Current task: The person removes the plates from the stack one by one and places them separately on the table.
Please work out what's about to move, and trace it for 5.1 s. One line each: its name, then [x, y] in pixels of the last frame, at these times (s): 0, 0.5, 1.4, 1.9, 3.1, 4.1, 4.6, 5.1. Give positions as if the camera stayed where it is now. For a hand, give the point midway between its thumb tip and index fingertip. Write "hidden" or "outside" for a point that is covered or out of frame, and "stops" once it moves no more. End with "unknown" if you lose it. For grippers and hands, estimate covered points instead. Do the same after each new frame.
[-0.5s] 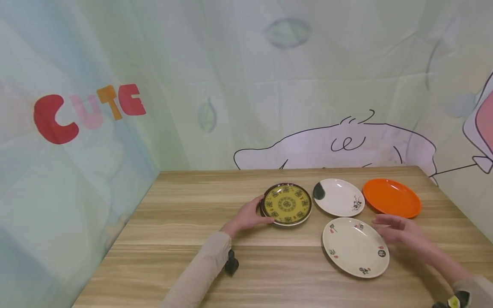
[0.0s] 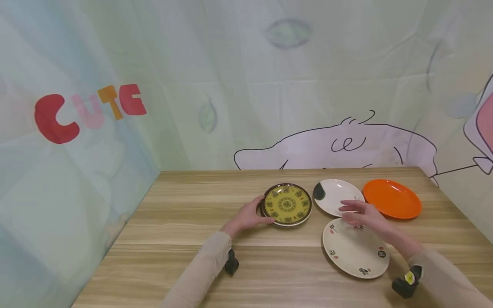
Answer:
yellow patterned plate with brown rim: [287, 204] [287, 204] [287, 204] [286, 203] [283, 204] [275, 204] [268, 198] [243, 194]
left hand: [260, 206] [260, 206] [260, 206] [260, 204] [255, 201] [247, 198] [239, 194] [216, 194]
right hand: [331, 207] [310, 207] [298, 202] stops

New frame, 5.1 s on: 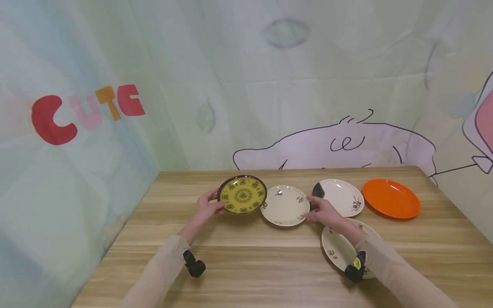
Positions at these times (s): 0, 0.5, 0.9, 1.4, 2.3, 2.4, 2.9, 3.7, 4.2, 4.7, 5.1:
yellow patterned plate with brown rim: [242, 194] [229, 196] [228, 198] [232, 202] [235, 209] stops
left hand: [215, 195] [202, 196] [202, 198] [205, 202] [208, 209] [207, 209] [206, 207] [236, 196] [253, 201] [255, 203] [256, 203]

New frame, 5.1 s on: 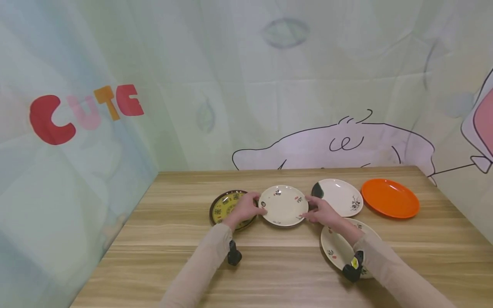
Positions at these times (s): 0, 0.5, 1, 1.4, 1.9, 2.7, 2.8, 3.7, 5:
cream plate with small printed motifs: [283, 205] [283, 204] [282, 203] [282, 203] [275, 198] [248, 193] [243, 194] [218, 194] [186, 204]
left hand: [255, 203] [255, 201] [255, 197] [253, 197] [245, 194] [219, 194] [215, 194] [190, 197] [157, 210]

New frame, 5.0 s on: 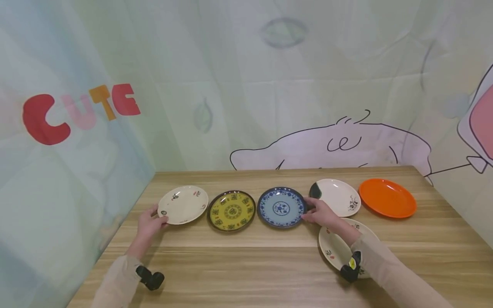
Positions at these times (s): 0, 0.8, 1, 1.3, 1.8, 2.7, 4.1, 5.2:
blue floral plate: [281, 207] [281, 207] [281, 207] [281, 207] [281, 207] [281, 207] [279, 210] [242, 244]
right hand: [293, 206] [293, 206] [293, 206] [293, 206] [292, 206] [293, 205] [292, 206] [257, 232]

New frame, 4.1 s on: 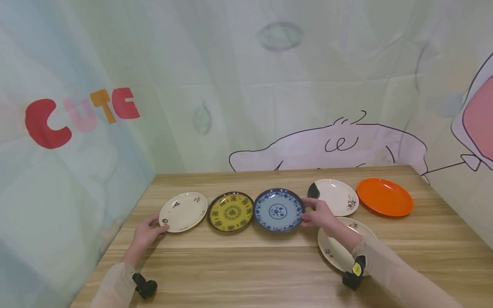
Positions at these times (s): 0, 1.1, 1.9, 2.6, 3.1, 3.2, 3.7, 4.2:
blue floral plate: [278, 210] [242, 244] [228, 268] [226, 262] [226, 259] [227, 257] stops
right hand: [291, 207] [256, 232] [243, 250] [241, 248] [241, 243] [241, 243] [242, 241] [248, 239]

